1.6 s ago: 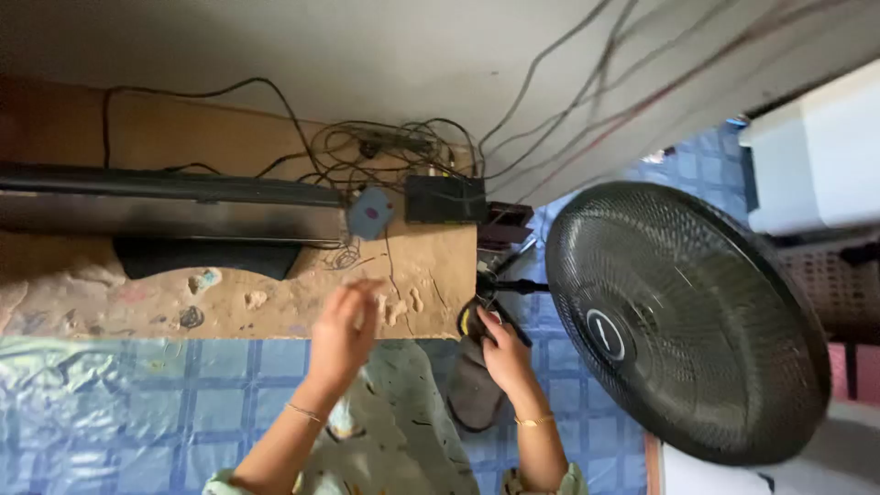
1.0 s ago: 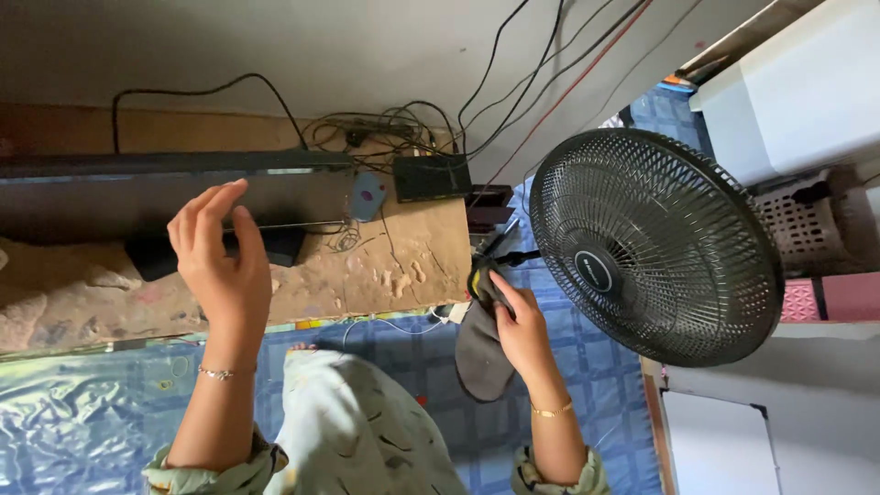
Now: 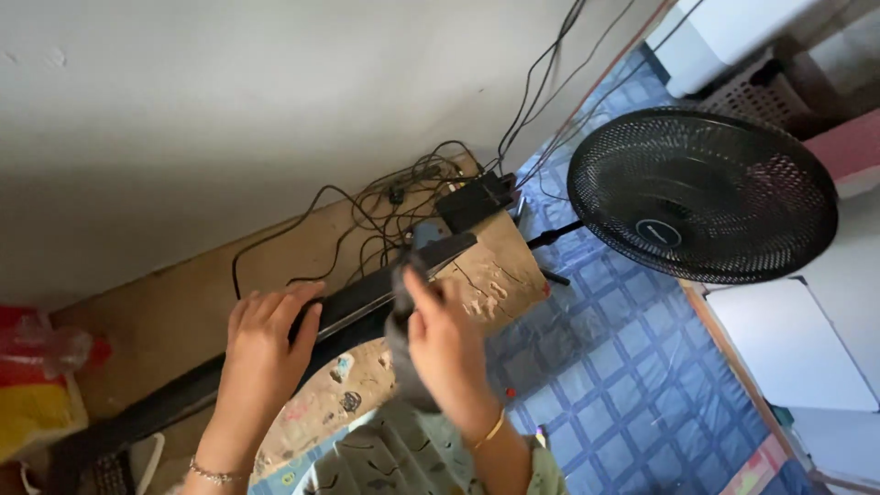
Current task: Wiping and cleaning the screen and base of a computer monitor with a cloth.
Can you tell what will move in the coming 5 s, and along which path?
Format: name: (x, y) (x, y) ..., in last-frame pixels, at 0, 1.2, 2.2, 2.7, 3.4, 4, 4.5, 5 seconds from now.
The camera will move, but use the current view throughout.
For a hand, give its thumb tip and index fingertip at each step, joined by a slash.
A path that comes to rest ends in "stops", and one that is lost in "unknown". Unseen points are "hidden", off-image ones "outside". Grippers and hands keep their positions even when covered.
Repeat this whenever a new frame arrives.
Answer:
gray cleaning cloth: (404, 337) (370, 342) (373, 330) (354, 326) (328, 329) (423, 283) (418, 284) (405, 292)
left hand: (313, 310)/(313, 286) (324, 290)/(320, 266) (293, 288)/(306, 271) (298, 284)/(312, 267) (297, 288)/(310, 273) (288, 309)/(296, 293) (181, 318)/(201, 282) (133, 292)/(161, 260)
right hand: (420, 313)/(410, 271) (384, 323)/(371, 278) (397, 299)/(392, 254) (377, 303)/(372, 256) (347, 320)/(333, 274) (448, 265)/(467, 224) (444, 273)/(465, 244) (429, 278)/(438, 257)

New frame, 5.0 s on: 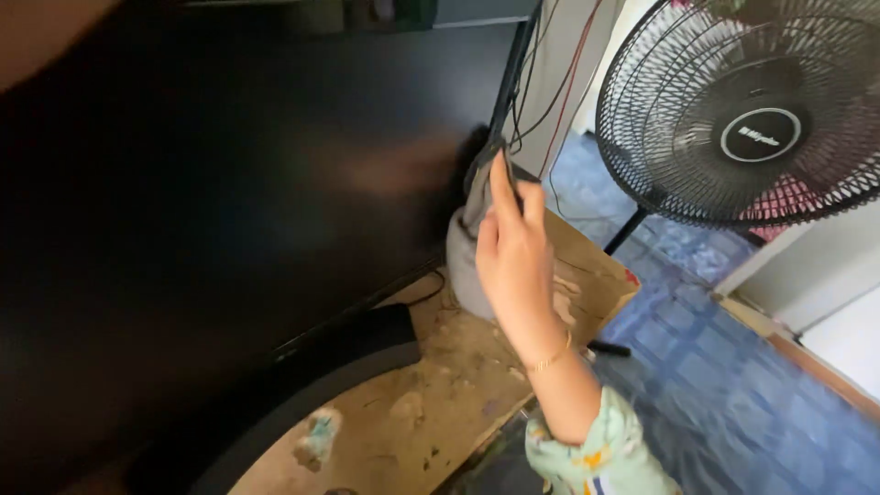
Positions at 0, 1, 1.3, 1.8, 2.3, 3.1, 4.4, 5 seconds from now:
gray cleaning cloth: (467, 241) (489, 249) (492, 233) (478, 255) (302, 281) outside (9, 476) outside
left hand: (117, 78)/(165, 73) (261, 115)/(295, 137) (268, 143)/(275, 155) outside outside outside outside outside
right hand: (494, 218)/(499, 152) (515, 211)/(517, 158) (516, 198)/(521, 142) (501, 224)/(514, 169) (319, 229)/(288, 147) outside outside outside

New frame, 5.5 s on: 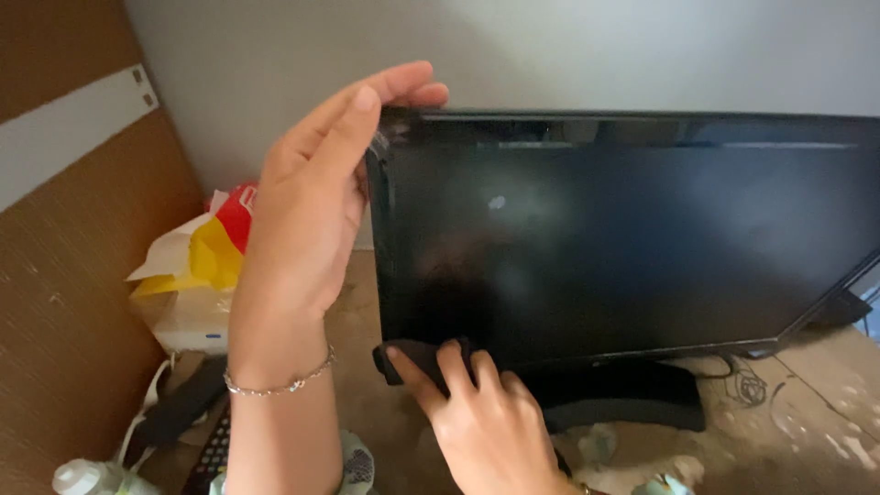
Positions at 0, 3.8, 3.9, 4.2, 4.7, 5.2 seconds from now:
gray cleaning cloth: (421, 360) (679, 415) (678, 415) (680, 400) (630, 372) (683, 408)
left hand: (364, 93)/(421, 74) outside/(711, 434) outside/(679, 433) (572, 448)/(558, 384) stops
right hand: (444, 405)/(399, 351) (671, 385)/(654, 352) (671, 384)/(658, 350) (673, 386)/(649, 355) (632, 383)/(611, 346) (682, 395)/(650, 369)

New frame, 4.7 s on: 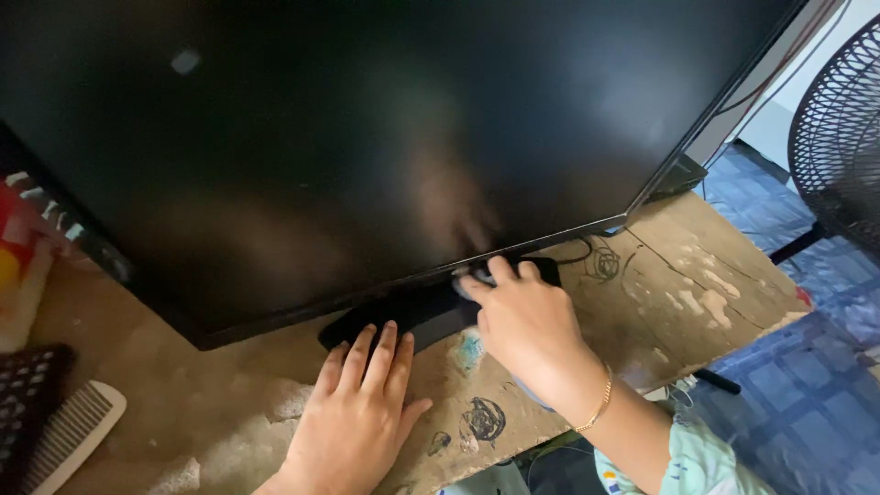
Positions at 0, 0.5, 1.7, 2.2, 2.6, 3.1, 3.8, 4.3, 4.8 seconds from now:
gray cleaning cloth: (484, 305) (536, 330) (537, 379) (488, 392) (477, 388) (500, 386) (443, 308) (421, 326) (411, 319)
left hand: (428, 403)/(403, 333) (428, 400)/(406, 331) (426, 391)/(407, 320) (431, 393)/(420, 365) (464, 467)/(465, 379) (458, 465)/(486, 416) (369, 371)/(364, 330) (380, 376)/(331, 312) (373, 388)/(327, 303)
right hand: (486, 317)/(465, 282) (533, 319)/(506, 296) (522, 347)/(492, 316) (474, 356)/(467, 307) (495, 337)/(483, 317) (497, 396)/(530, 344) (453, 339)/(449, 303) (432, 363)/(421, 303) (411, 350)/(404, 326)

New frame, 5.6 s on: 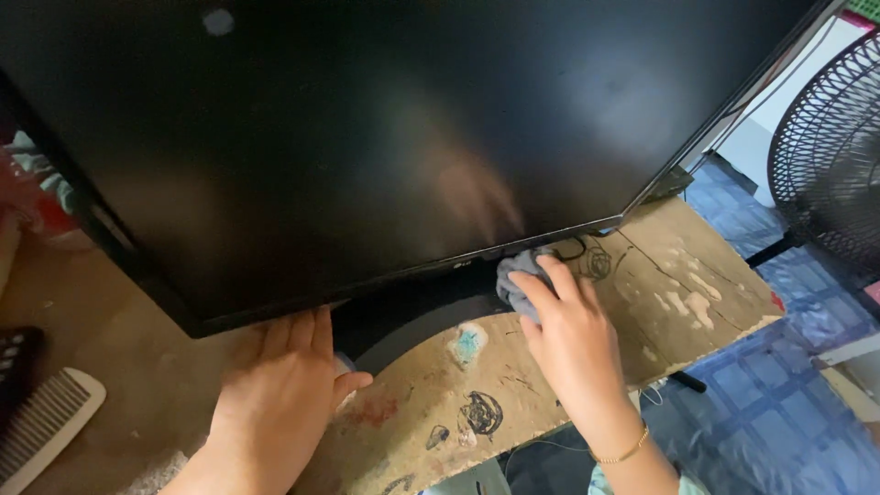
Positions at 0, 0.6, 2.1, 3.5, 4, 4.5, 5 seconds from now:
gray cleaning cloth: (521, 281) (469, 294) (413, 310) (537, 271) (529, 267) (488, 279) (450, 297)
right hand: (533, 314)/(525, 273) (469, 339)/(463, 293) (420, 354)/(401, 312) (533, 301)/(534, 263) (524, 299)/(520, 262) (501, 315)/(496, 272) (465, 330)/(459, 288)

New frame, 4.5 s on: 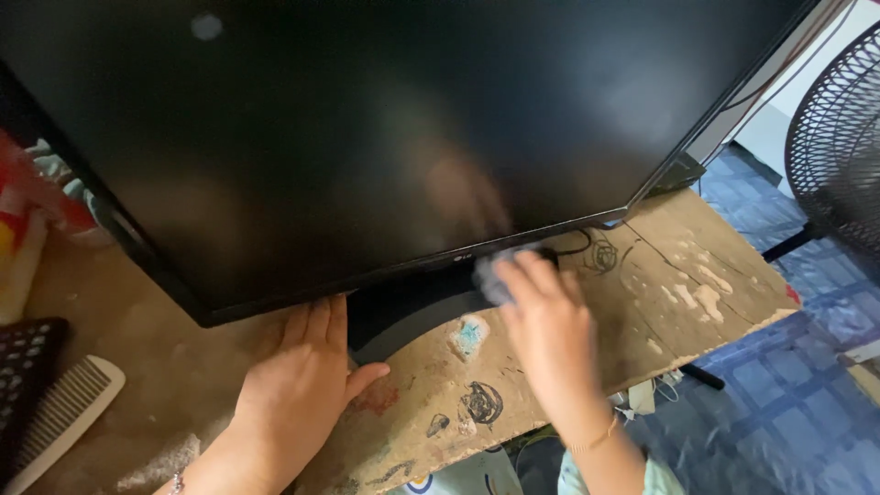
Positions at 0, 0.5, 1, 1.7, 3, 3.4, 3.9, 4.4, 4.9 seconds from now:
gray cleaning cloth: (496, 275) (458, 292) (513, 273) (402, 315) (427, 301) (390, 312) (357, 316) (345, 320) (255, 327)
left hand: (384, 370)/(338, 289) (385, 370)/(338, 291) (385, 369)/(340, 289) (380, 372)/(341, 292) (387, 374)/(338, 294) (382, 375)/(338, 303) (383, 374)/(334, 326) (379, 375)/(330, 318) (354, 363)/(366, 317)
right hand: (509, 311)/(504, 268) (473, 325)/(467, 284) (517, 311)/(511, 269) (421, 356)/(397, 317) (427, 331)/(445, 296) (398, 334)/(416, 300) (363, 340)/(379, 304) (356, 348)/(366, 306) (271, 370)/(252, 322)

